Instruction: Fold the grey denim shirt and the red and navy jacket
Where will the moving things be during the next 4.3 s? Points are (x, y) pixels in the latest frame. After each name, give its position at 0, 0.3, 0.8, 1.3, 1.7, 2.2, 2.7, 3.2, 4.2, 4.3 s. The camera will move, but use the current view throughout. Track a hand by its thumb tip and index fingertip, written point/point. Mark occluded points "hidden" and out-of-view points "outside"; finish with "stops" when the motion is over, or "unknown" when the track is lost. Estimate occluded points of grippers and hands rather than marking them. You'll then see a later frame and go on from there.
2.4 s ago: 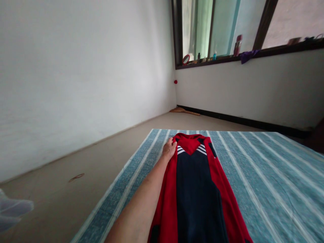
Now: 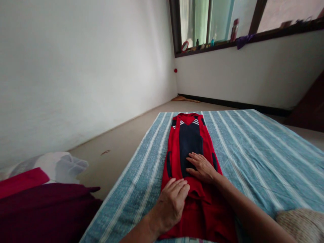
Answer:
left hand: (182, 198)/(192, 189) (186, 201)/(188, 200) (181, 191)/(186, 180) (189, 187)/(184, 165) (184, 171)/(176, 153) unknown
right hand: (187, 170)/(186, 159) (187, 171)/(187, 159) (185, 178)/(184, 167) (185, 180)/(184, 165) stops

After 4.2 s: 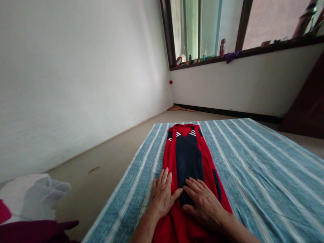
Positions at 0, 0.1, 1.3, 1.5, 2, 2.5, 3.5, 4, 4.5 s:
right hand: (184, 209)/(182, 188) (184, 209)/(182, 188) (187, 168)/(194, 157) (188, 166)/(195, 155) (185, 215)/(186, 190) (188, 214)/(186, 192) unknown

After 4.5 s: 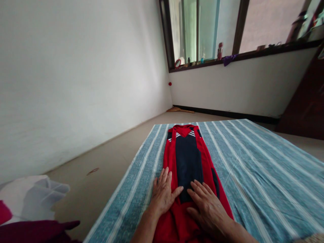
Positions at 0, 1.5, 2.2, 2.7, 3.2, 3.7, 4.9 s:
red and navy jacket: (189, 175) (189, 175) (189, 175) (189, 175) (189, 175) (189, 175) (195, 187)
right hand: (189, 210)/(186, 192) (189, 209)/(186, 191) (190, 210)/(187, 191) (189, 208)/(187, 190) outside outside outside

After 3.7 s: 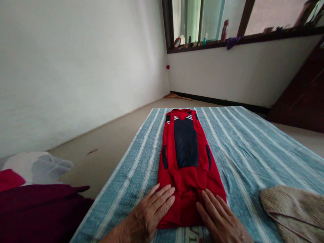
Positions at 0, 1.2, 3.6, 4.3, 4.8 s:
red and navy jacket: (187, 161) (188, 159) (187, 150) (183, 145) (184, 147)
left hand: (155, 216)/(178, 201) (163, 198)/(176, 191) (170, 167)/(172, 169) (173, 133)/(174, 133) (170, 136)/(169, 134)

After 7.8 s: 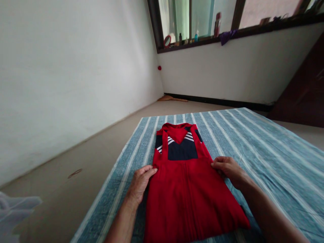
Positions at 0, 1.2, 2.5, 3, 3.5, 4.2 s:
left hand: (158, 170)/(155, 175) (159, 169)/(158, 171) (159, 170)/(158, 172) (167, 171)/(165, 162) (188, 186)/(180, 167) (188, 187)/(180, 168)
right hand: (210, 165)/(215, 169) (210, 163)/(213, 167) (211, 164)/(210, 166) (211, 162)/(209, 166) (207, 166)/(209, 166) (190, 184)/(190, 165)

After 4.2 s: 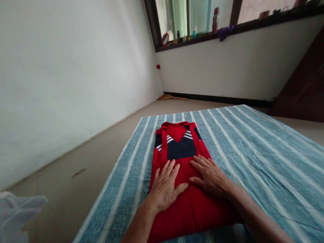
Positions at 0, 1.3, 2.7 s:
left hand: (187, 183)/(179, 165) (146, 186)/(161, 175) (151, 198)/(160, 187)
right hand: (189, 181)/(189, 162) (222, 186)/(208, 169) (216, 179)/(210, 182)

